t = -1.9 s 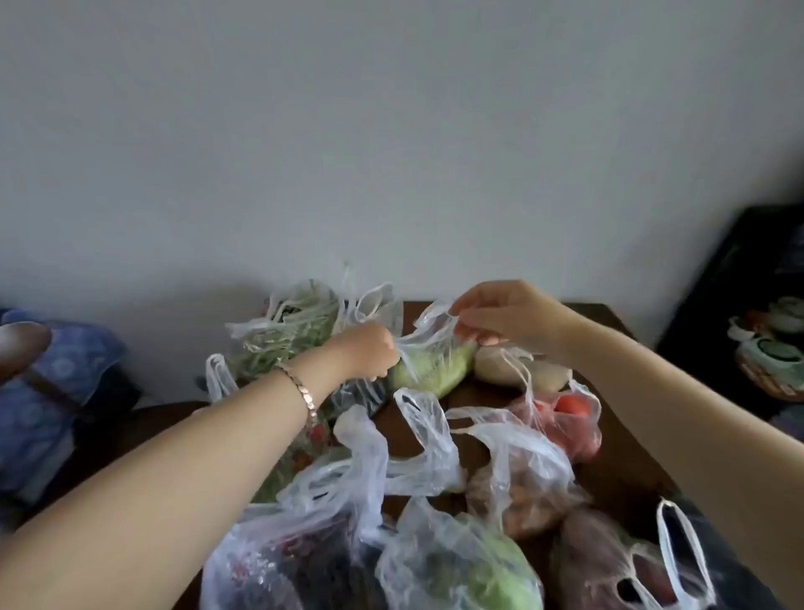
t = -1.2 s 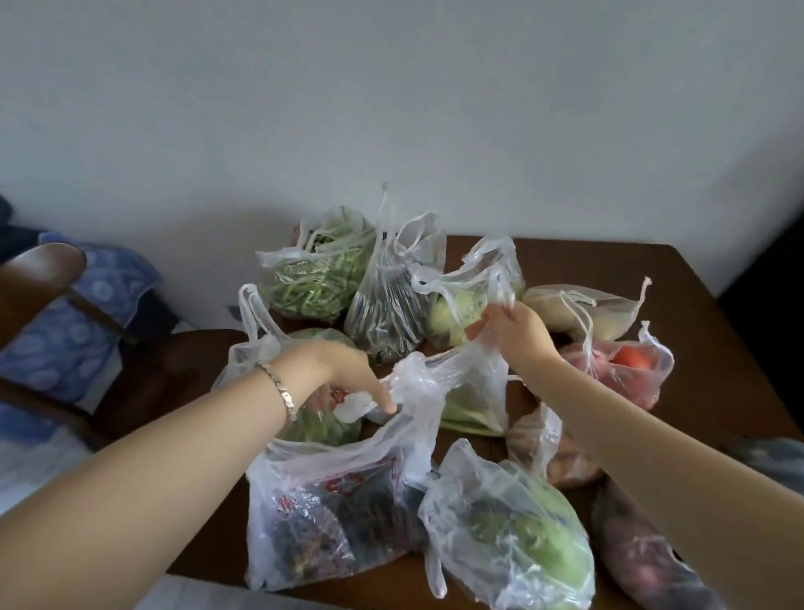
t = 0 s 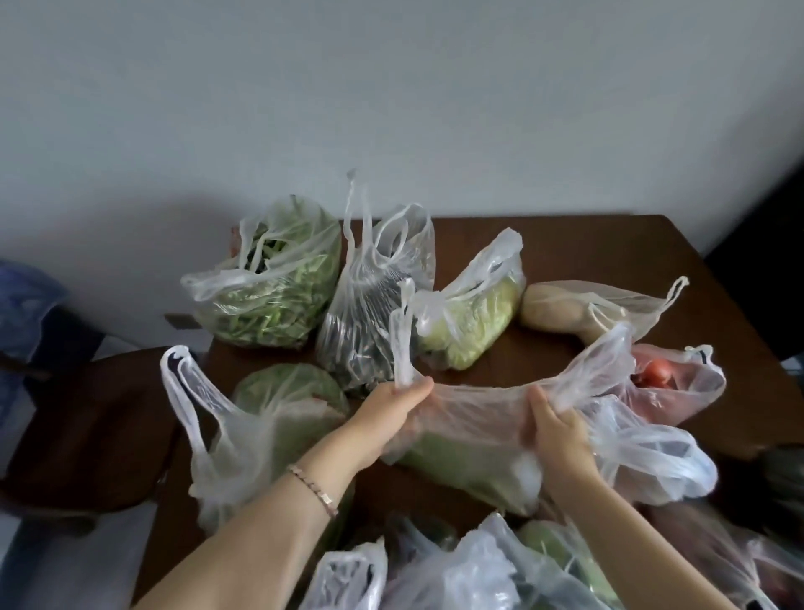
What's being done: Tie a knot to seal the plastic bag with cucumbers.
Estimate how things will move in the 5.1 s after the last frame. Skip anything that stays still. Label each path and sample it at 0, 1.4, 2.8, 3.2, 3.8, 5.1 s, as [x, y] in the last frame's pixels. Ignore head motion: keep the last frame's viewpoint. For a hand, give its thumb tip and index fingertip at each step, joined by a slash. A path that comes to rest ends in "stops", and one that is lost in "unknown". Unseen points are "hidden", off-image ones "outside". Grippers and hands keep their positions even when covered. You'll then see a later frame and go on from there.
clear plastic bag of cucumbers: [471, 443] [446, 504] [457, 498] [454, 489] [449, 473] [458, 491]
left hand: [433, 376]/[441, 402] [449, 425]/[449, 465] [447, 415]/[446, 436] [437, 414]/[451, 434] [371, 405]/[383, 424] [415, 393]/[429, 413]
right hand: [532, 383]/[523, 420] [443, 465]/[430, 453] [463, 455]/[460, 434] [477, 426]/[466, 436] [522, 430]/[531, 479] [461, 441]/[462, 470]

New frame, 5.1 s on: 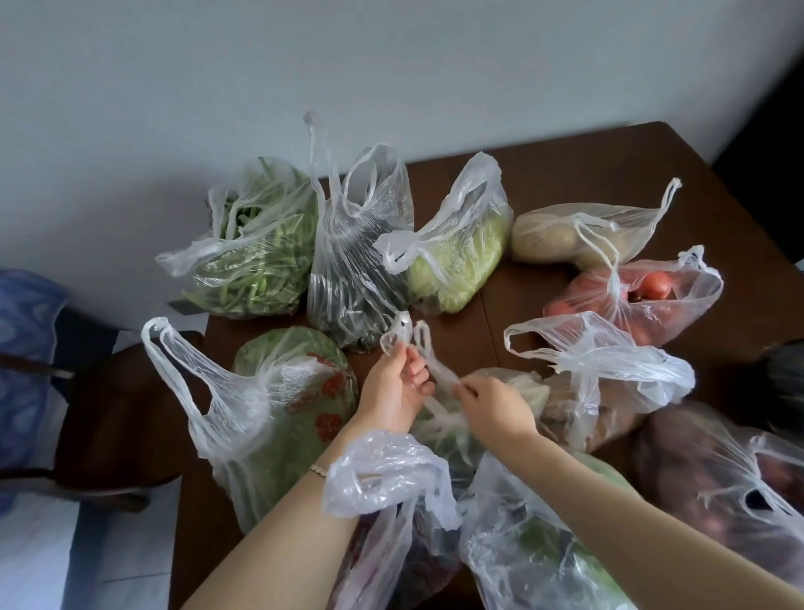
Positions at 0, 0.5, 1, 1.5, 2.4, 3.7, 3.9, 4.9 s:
clear plastic bag of cucumbers: [455, 425] [454, 425] [457, 432] [458, 434] [460, 447] [443, 426] [453, 413] [436, 370]
clear plastic bag of round green cabbage: [543, 541] [543, 541] [543, 541] [543, 541] [543, 541] [543, 541] [543, 541] outside
left hand: [403, 338]/[417, 356] [460, 331]/[463, 338] [466, 398]/[465, 394] [455, 396]/[449, 390] [460, 405]/[454, 389] [425, 387]/[431, 396] [436, 378]/[435, 374] [468, 289]/[493, 313]
right hand: [455, 379]/[459, 406] [436, 393]/[463, 424] [458, 376]/[466, 413] [450, 390]/[473, 375] [463, 411]/[455, 409] [450, 418]/[450, 427] [465, 397]/[461, 393] [514, 485]/[515, 469]

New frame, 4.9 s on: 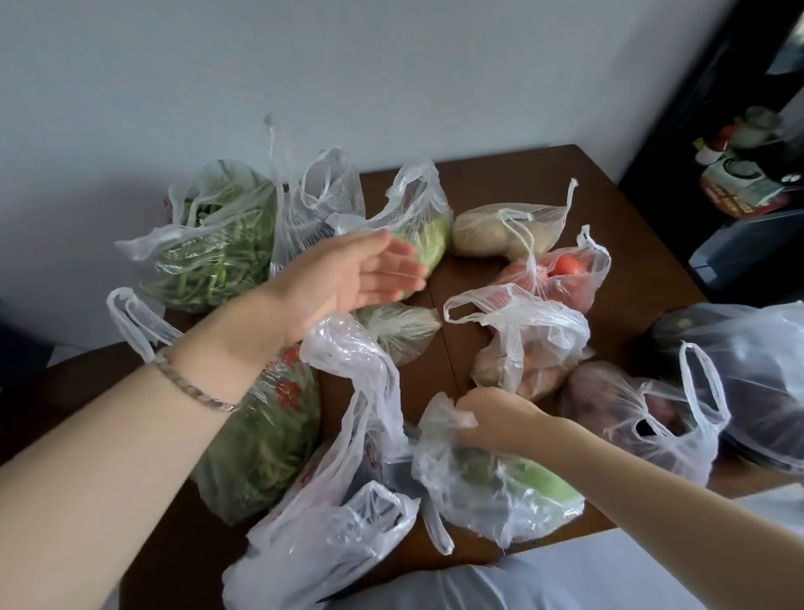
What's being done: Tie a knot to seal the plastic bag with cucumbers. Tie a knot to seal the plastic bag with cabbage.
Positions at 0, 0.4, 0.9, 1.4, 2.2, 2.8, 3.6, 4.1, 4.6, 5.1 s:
clear plastic bag of round green cabbage: [500, 484] [509, 461] [552, 443] [568, 444] [555, 445] [544, 399] [643, 381] [587, 390] [573, 394] [577, 391]
left hand: [399, 235]/[421, 258] [403, 485]/[416, 417] [516, 455]/[471, 420] [448, 388]/[459, 402] [473, 385]/[442, 388] [432, 377]/[395, 383] [497, 294]/[513, 256] [479, 304]/[508, 286] [509, 318]/[489, 300] [504, 310]/[504, 308]
right hand: [453, 428]/[455, 418] [520, 358]/[512, 367] [566, 343]/[548, 348] [513, 367]/[512, 320] [518, 359]/[510, 364] [546, 289]/[545, 328] [601, 230]/[582, 234] [544, 281]/[506, 281] [515, 317]/[506, 332] [508, 306]/[496, 326]

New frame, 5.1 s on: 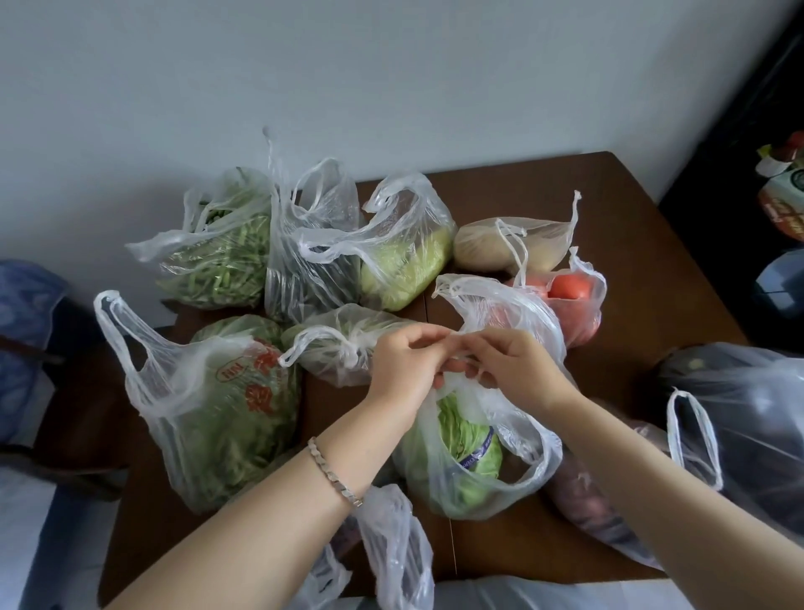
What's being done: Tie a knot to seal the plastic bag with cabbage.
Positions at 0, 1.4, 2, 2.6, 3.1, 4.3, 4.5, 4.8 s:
clear plastic bag of round green cabbage: [471, 445] [462, 438] [455, 450] [461, 450] [461, 457] [454, 457] [460, 465] [467, 461]
left hand: [461, 338]/[460, 336] [409, 354]/[423, 358] [383, 321]/[421, 383] [391, 375]/[364, 435] [430, 355]/[473, 428] [465, 357]/[468, 352] [468, 395]/[459, 386] [467, 420]/[448, 416]
right hand: [466, 334]/[450, 354] [473, 345]/[466, 374] [496, 354]/[499, 401] [532, 410]/[551, 410] [476, 357]/[468, 358] [438, 406]/[459, 439] [448, 406]/[431, 410] [462, 398]/[449, 412]

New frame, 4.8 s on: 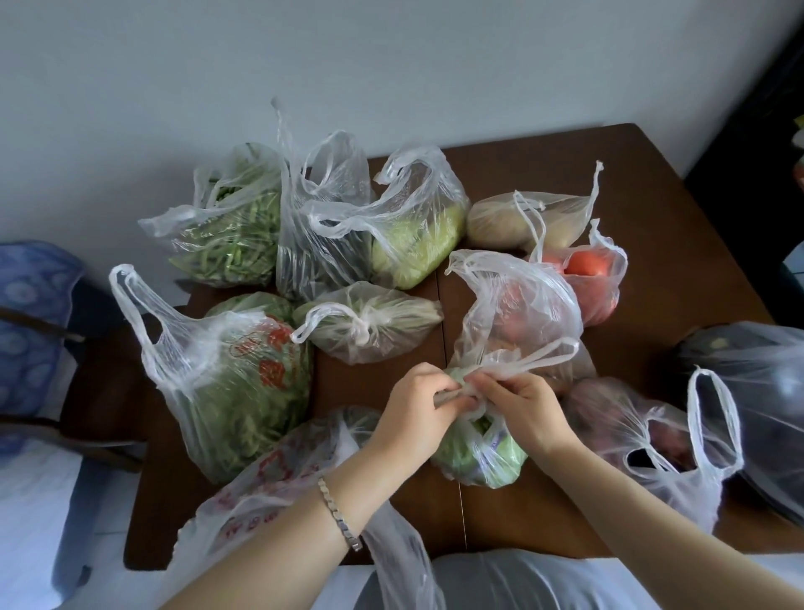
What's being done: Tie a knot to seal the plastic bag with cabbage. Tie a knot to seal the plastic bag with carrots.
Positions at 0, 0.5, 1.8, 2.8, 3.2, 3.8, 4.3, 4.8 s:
clear plastic bag of round green cabbage: [479, 438] [468, 437] [468, 437] [471, 423] stops
clear plastic bag of carrots: [525, 327] [525, 327] [525, 327] [517, 330] [525, 322] [505, 322] [510, 329] [499, 320]
left hand: [479, 396]/[460, 393] [466, 381]/[463, 389] [457, 381]/[455, 378] [474, 340]/[457, 321] [457, 295]/[468, 305] [438, 284]/[454, 288] [450, 319]/[455, 312] [433, 262]/[464, 270]
right hand: [474, 375]/[462, 388] [466, 402]/[452, 374] [460, 397]/[471, 401] [533, 312]/[566, 285] [583, 310]/[577, 328] [545, 300]/[548, 310] [569, 326]/[569, 344] [559, 300]/[542, 309]

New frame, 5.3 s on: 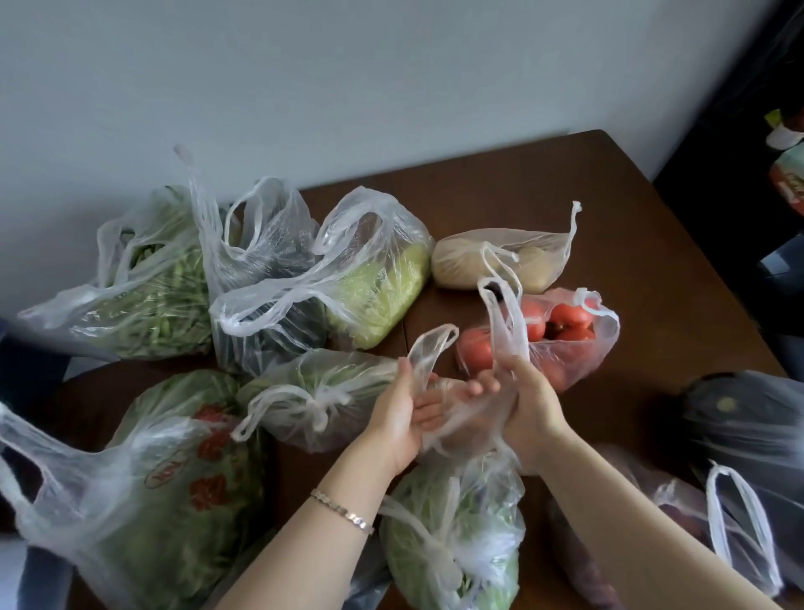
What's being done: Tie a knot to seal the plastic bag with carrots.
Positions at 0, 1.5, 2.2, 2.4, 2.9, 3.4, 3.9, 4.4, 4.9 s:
clear plastic bag of carrots: [471, 421] [466, 434] [456, 436] [458, 436] [465, 430] [467, 431] [445, 433] [452, 438] [479, 441]
left hand: [402, 352]/[434, 376] [462, 374]/[463, 368] [441, 373]/[454, 394] [431, 373]/[451, 397] [386, 374]/[397, 393] [445, 378]/[469, 394] [400, 366]/[414, 387] [421, 364]/[430, 391] [479, 387]/[480, 375]
right hand: [490, 352]/[494, 370] [465, 395]/[447, 375] [459, 399]/[455, 398] [469, 369]/[454, 395] [534, 372]/[540, 420] [481, 363]/[465, 361] [456, 390]/[458, 420] [455, 404]/[466, 434] [457, 407]/[462, 446]

